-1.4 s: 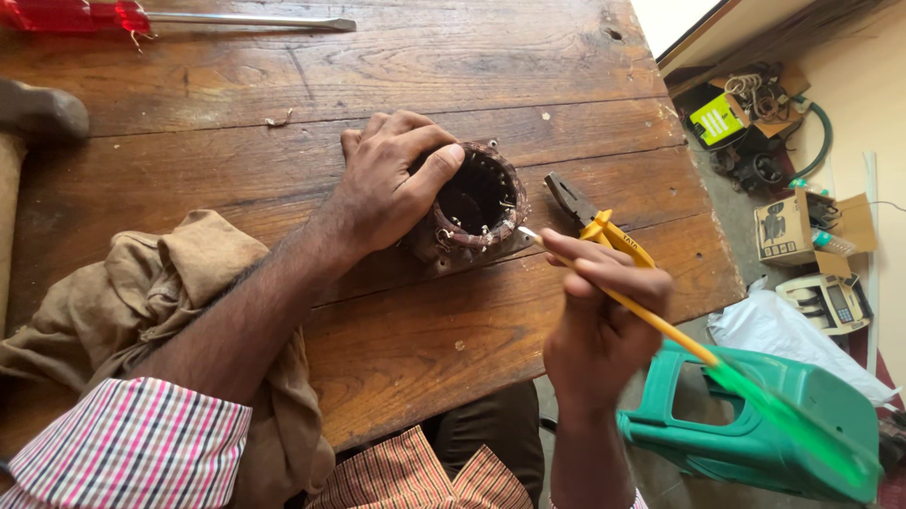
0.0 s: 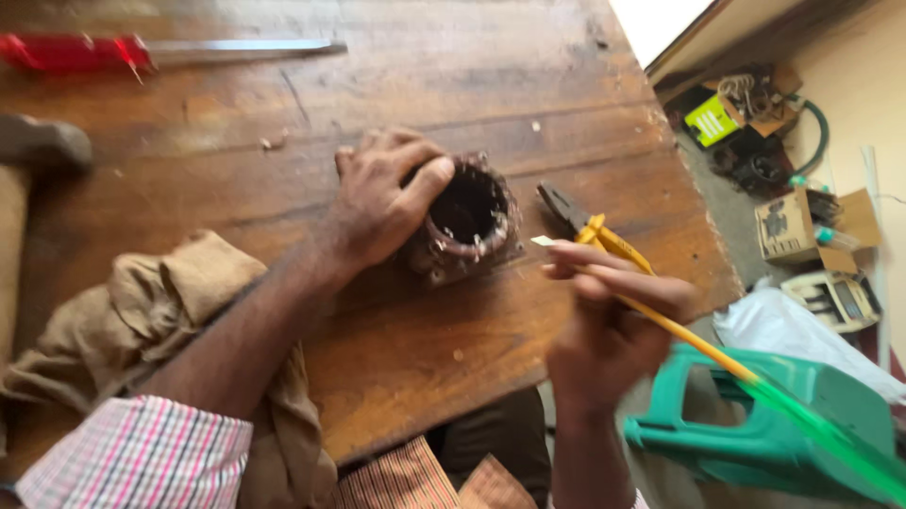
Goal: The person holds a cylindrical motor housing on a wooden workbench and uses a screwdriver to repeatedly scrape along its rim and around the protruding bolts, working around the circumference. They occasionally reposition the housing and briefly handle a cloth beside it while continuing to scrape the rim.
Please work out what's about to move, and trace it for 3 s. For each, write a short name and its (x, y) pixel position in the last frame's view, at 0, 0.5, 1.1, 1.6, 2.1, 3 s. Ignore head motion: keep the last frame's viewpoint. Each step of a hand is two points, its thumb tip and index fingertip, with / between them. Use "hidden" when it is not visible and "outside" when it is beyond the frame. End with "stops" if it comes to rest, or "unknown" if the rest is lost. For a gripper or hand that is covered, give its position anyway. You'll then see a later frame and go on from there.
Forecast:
screwdriver with green handle and yellow shaft: (736, 369) (695, 328) (752, 375) (754, 351) (727, 335) (737, 341)
right hand: (573, 260)/(590, 268) (557, 256)/(575, 257) (583, 260)/(605, 268) (584, 254)/(601, 258) (566, 251)/(584, 251) (576, 254)/(584, 253)

